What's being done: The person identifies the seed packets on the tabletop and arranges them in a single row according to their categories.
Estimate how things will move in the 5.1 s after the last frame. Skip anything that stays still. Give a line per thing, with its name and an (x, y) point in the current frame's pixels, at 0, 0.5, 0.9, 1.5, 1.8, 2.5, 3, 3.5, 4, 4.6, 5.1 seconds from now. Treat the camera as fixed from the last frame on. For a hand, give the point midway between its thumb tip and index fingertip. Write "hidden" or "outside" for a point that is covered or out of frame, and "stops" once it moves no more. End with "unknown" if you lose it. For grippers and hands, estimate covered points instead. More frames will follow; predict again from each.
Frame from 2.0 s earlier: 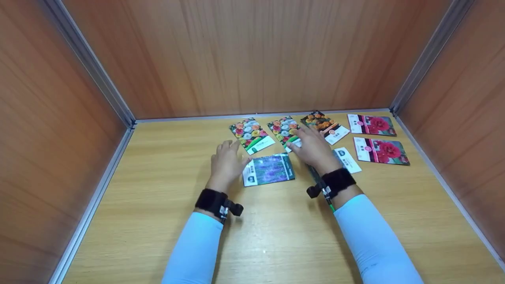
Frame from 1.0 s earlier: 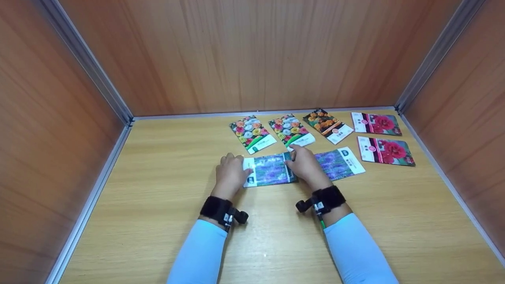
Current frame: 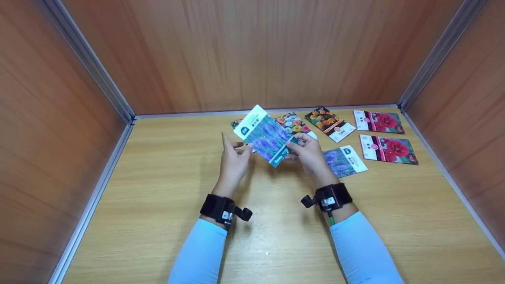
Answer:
purple lavender seed packet: (266, 136) (262, 127) (261, 125) (267, 124) (267, 125) (258, 133) (222, 154) (209, 159) (204, 157) (178, 157) (171, 157)
left hand: (235, 138) (252, 145) (245, 139) (248, 138) (248, 137) (237, 142) (203, 159) (191, 167) (209, 168) (181, 167) (176, 169)
right hand: (285, 141) (281, 140) (276, 146) (281, 145) (282, 145) (279, 147) (304, 146) (325, 156) (325, 158) (324, 160) (322, 163)

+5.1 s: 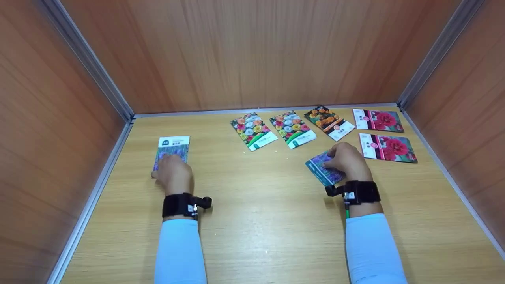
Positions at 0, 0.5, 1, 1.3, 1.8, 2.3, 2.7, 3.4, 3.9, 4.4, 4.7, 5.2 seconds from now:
purple lavender seed packet: (332, 166) (321, 170) (301, 175) (288, 176) (271, 179) (269, 182) (237, 180) (211, 157) (206, 153) stops
left hand: (176, 168) (202, 150) (260, 173) (264, 178) (257, 190) (261, 186) (236, 187) (210, 164) (207, 163) (206, 160) stops
right hand: (322, 161) (308, 169) (289, 176) (280, 178) (280, 168) (289, 162) stops

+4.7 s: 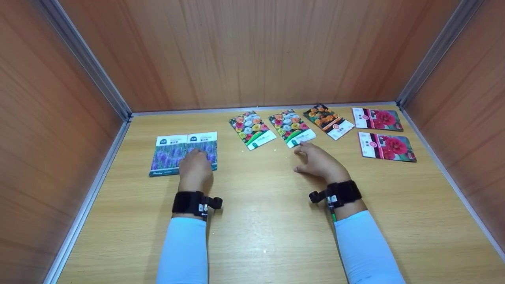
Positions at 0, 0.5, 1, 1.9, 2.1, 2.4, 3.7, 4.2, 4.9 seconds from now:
multicolored flower seed packet: (252, 130) (252, 130) (252, 130) (253, 130) (250, 133) (248, 144) (234, 149) stops
left hand: (204, 158) (206, 157) (214, 154) (258, 159) (255, 162) (244, 165) (234, 164) (234, 163) (238, 163)

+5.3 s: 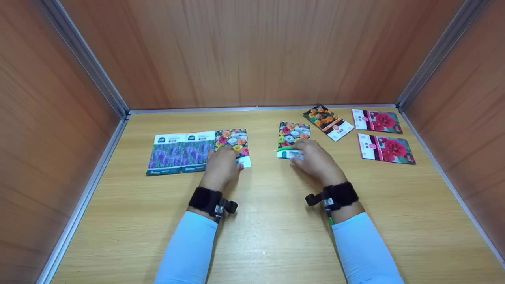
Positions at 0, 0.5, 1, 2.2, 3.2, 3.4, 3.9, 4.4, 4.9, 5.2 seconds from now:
multicolored flower seed packet: (294, 140) (283, 144) (268, 146) stops
red flower seed packet: (387, 149) (387, 149) (387, 149) (387, 149) (387, 149) (387, 149) (357, 160) (325, 156) (312, 159) (310, 157)
left hand: (238, 162) (238, 165) (237, 168) (237, 161) (257, 166) (257, 167) unknown
right hand: (287, 155) (286, 158) (272, 161) (269, 159) (345, 144) (345, 158) (327, 162) (298, 172) (295, 170) (299, 168)

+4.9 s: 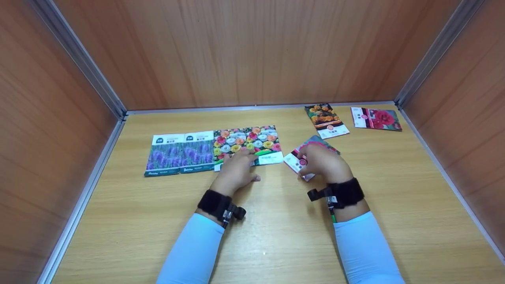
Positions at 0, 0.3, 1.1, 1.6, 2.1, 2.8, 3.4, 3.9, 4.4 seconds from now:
red flower seed packet: (312, 158) (310, 156) (297, 143) stops
right hand: (294, 170) (299, 168) (304, 159) (299, 155) (296, 154) (297, 152) (319, 144) (336, 131) (342, 133)

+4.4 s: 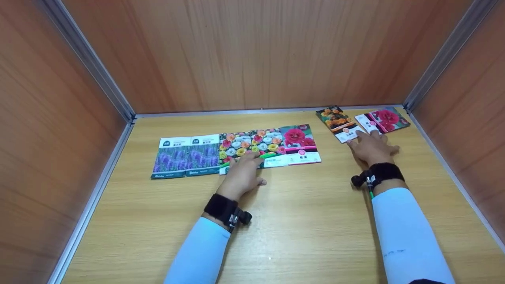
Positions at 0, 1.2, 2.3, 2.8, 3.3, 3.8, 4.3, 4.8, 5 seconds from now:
red flower seed packet: (383, 121) (379, 166) (347, 167) (347, 167) (347, 167) (349, 163) (343, 152) (332, 140) (333, 140)
orange marigold seed packet: (340, 125) (358, 130) (366, 125) (385, 127) stops
right hand: (349, 137) (352, 176) (349, 140) (371, 141) (350, 157) (338, 162) (333, 157) (327, 148) (327, 149)

